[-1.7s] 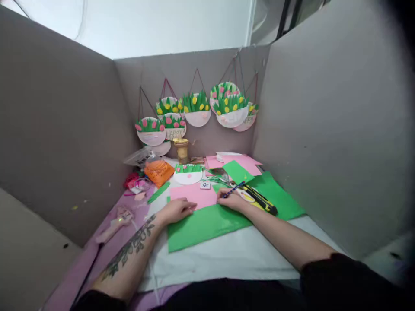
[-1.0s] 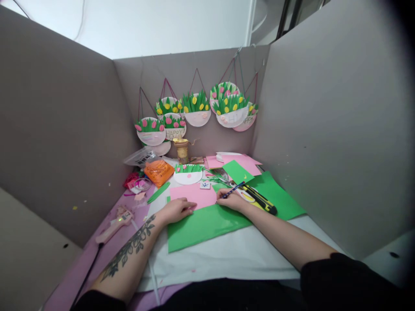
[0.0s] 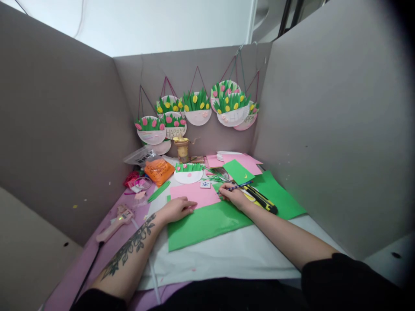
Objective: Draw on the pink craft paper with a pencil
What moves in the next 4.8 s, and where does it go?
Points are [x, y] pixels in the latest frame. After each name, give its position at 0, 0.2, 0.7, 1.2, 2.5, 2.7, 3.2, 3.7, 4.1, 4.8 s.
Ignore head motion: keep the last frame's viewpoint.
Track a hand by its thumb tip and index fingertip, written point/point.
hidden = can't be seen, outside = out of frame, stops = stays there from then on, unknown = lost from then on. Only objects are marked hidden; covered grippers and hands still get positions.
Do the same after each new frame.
blue pencil: [236, 187] [236, 193] [235, 196] [233, 205] [232, 193] [237, 187] [251, 186] [251, 184] [247, 186] [227, 185]
left hand: [194, 210]/[198, 204] [194, 210]/[198, 204] [193, 210]/[197, 205] [187, 200]/[192, 197] [207, 197]/[209, 199] [206, 199]/[208, 202] [201, 202]/[201, 204] stops
right hand: [220, 189]/[220, 193] [221, 187]/[218, 189] [220, 186]/[219, 189] [214, 200]/[213, 202] [218, 193]/[218, 193] [224, 181]/[221, 187] [242, 177]/[231, 182] [243, 174]/[232, 183] [239, 177]/[228, 184] [211, 190]/[219, 192]

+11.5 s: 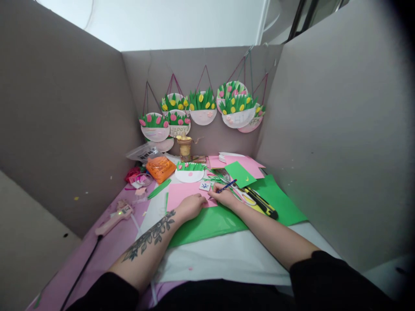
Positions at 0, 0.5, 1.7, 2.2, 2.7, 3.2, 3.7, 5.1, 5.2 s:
pink craft paper sheet: [191, 194] [191, 194] [191, 194] [191, 195] [189, 198] [190, 198] [192, 196] [202, 198] [202, 198]
left hand: [203, 204]/[207, 204] [203, 204]/[206, 205] [204, 205]/[206, 205] [195, 201]/[196, 200] [168, 191]/[169, 190] [171, 194]/[171, 187] [175, 192]/[179, 187] [184, 194]/[186, 192] [184, 194]/[186, 192]
right hand: [210, 192]/[216, 195] [211, 192]/[216, 195] [213, 190]/[219, 193] [210, 188]/[217, 193] [212, 188]/[214, 194] [215, 185]/[215, 182] [215, 185]/[215, 182] [221, 188]/[218, 184] [221, 188]/[216, 184]

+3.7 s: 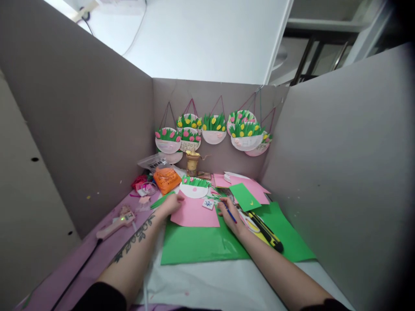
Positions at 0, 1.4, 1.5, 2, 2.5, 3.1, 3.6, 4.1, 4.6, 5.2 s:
blue pencil: [230, 213] [231, 213] [230, 214] [233, 212] [221, 205] [188, 199] [209, 209] [208, 210] stops
pink craft paper sheet: [196, 212] [206, 215] [206, 215] [207, 215] [206, 216] [199, 220] [204, 216] [205, 216] [209, 216] [209, 216]
small white square eraser with blue pattern: [208, 204] [208, 204] [208, 204] [208, 204] [211, 202] [183, 195] stops
left hand: [179, 205]/[184, 200] [188, 208]/[190, 206] [188, 208]/[190, 206] [188, 208]/[190, 207] [187, 210]/[188, 209] [187, 213]/[180, 208] [187, 213]/[184, 211] [186, 215]/[184, 212] [187, 217]/[186, 213] [187, 222]/[187, 214]
right hand: [220, 203]/[220, 200] [226, 208]/[223, 203] [225, 208]/[221, 202] [226, 201]/[222, 201] [217, 204]/[215, 198] [185, 195]/[187, 190] [199, 208]/[202, 209] unknown

